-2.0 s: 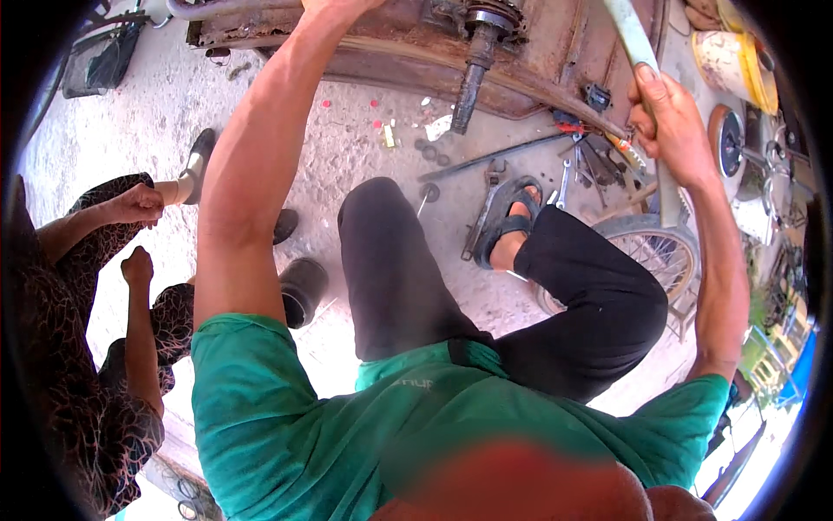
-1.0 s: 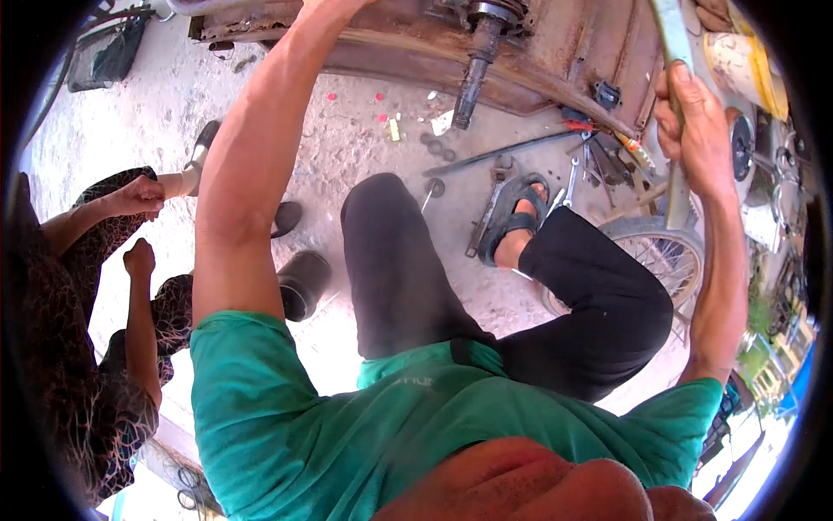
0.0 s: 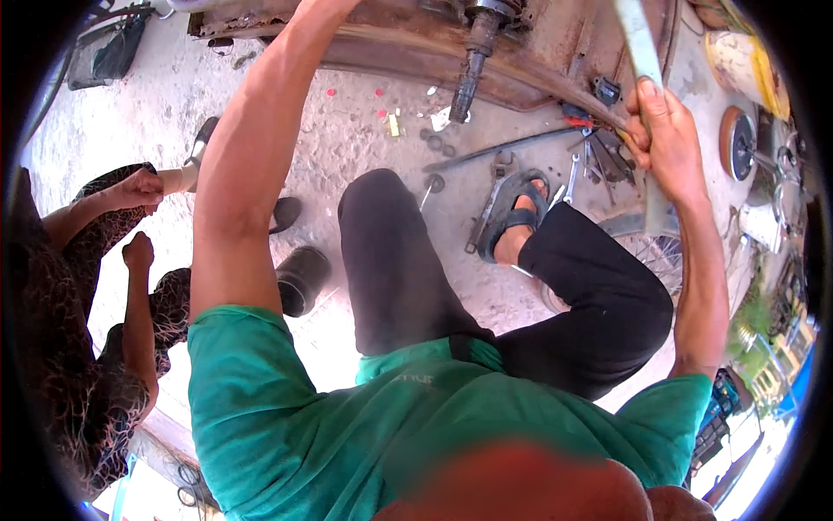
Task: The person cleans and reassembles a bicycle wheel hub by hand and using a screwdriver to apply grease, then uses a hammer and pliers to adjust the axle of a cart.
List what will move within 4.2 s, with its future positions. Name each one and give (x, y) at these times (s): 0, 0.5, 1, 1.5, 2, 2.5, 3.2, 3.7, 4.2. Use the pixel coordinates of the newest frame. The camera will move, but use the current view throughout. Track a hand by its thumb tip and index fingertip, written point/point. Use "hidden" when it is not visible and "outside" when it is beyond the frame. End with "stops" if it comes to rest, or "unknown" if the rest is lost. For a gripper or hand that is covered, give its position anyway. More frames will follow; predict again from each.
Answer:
claw hammer with pale metal handle: (642, 49) (607, 63) (577, 79) (543, 186) (517, 161) stops
right hand: (629, 87)/(629, 123) (621, 96)/(627, 130) (594, 116)/(604, 139) (562, 209)/(571, 215) (498, 59)/(480, 69) (497, 47)/(479, 64) (498, 52)/(480, 60) (521, 65)/(513, 71) (563, 148)/(565, 150)

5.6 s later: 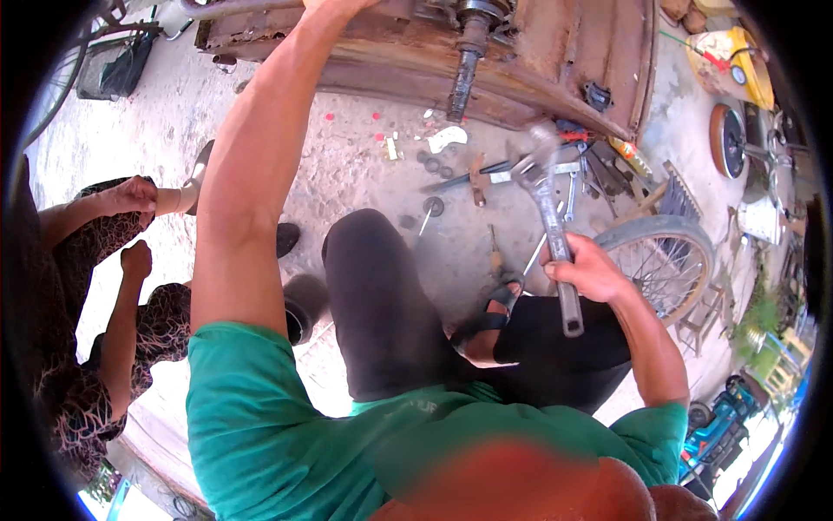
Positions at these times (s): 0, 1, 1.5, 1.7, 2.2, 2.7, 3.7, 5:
large adjustable wrench: (554, 232) (521, 87) (512, 85) (510, 81) (511, 78) (547, 75) (543, 67) (505, 72)
left hand: outside outside outside outside outside outside outside (520, 112)/(501, 116)
right hand: (544, 260)/(540, 252) (516, 92)/(529, 104) (506, 92)/(515, 97) (500, 88)/(508, 91) (505, 86)/(510, 80) (529, 80)/(542, 73) (531, 72)/(556, 74) (500, 81)/(512, 80)

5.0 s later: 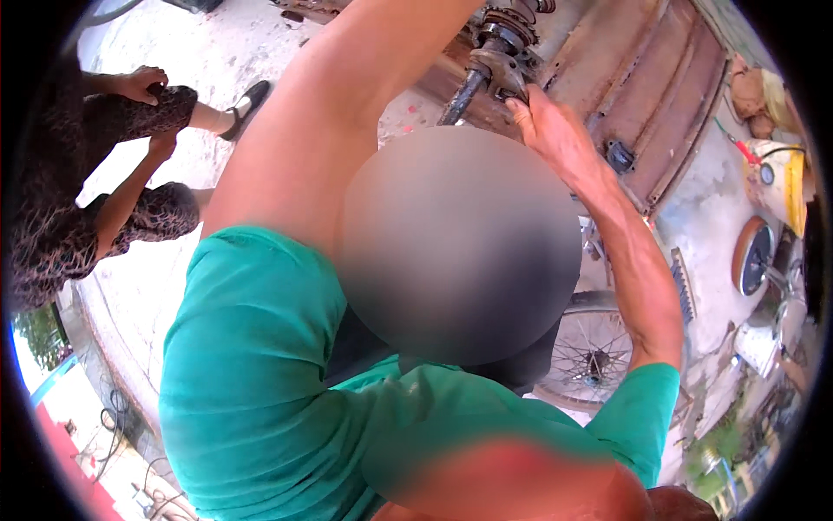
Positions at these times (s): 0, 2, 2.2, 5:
large adjustable wrench: (523, 96) (539, 125) (540, 137) (522, 167)
left hand: (504, 129)/(493, 131) outside outside unknown
right hand: (512, 102)/(529, 106) (556, 157)/(562, 149) (575, 182)/(573, 169) (587, 214)/(579, 218)

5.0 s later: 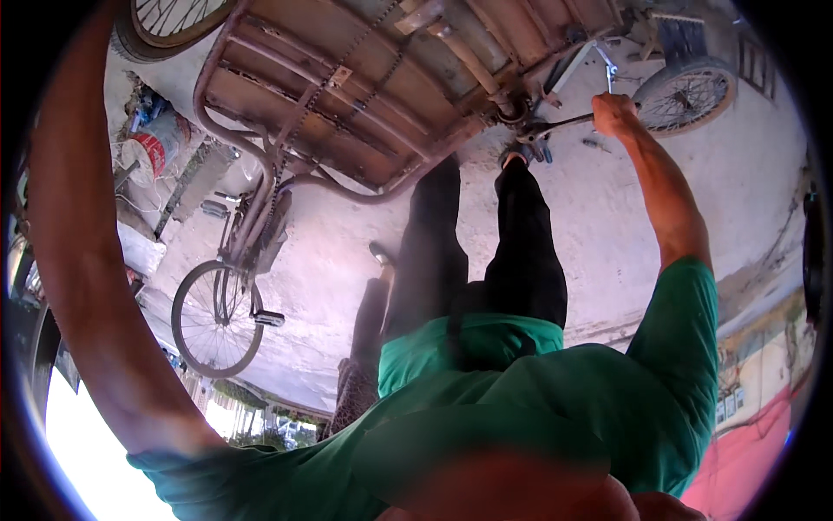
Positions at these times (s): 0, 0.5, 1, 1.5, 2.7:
large adjustable wrench: (568, 122) (561, 110) (545, 109) (550, 111) (544, 175)
right hand: (604, 113)/(602, 110) (598, 102)/(596, 98) (587, 98)/(589, 96) (592, 109)/(590, 104) (548, 188)/(554, 177)

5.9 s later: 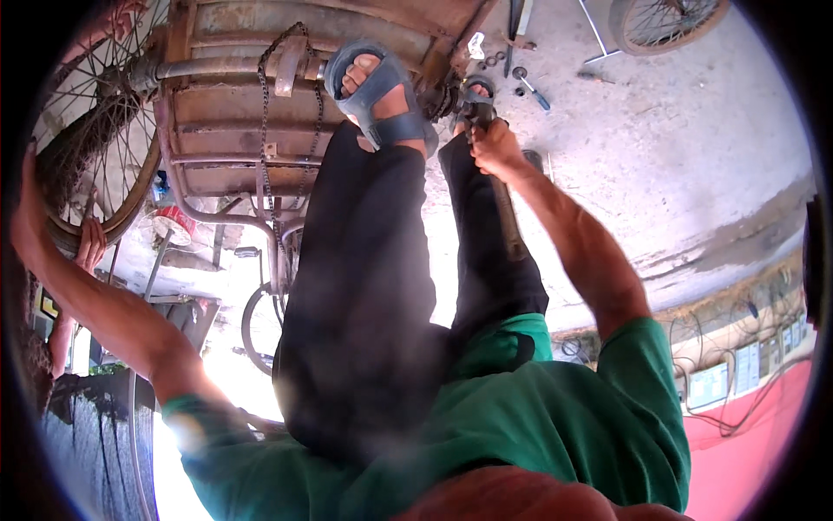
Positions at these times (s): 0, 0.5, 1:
large adjustable wrench: (497, 180) (469, 180) (502, 184)

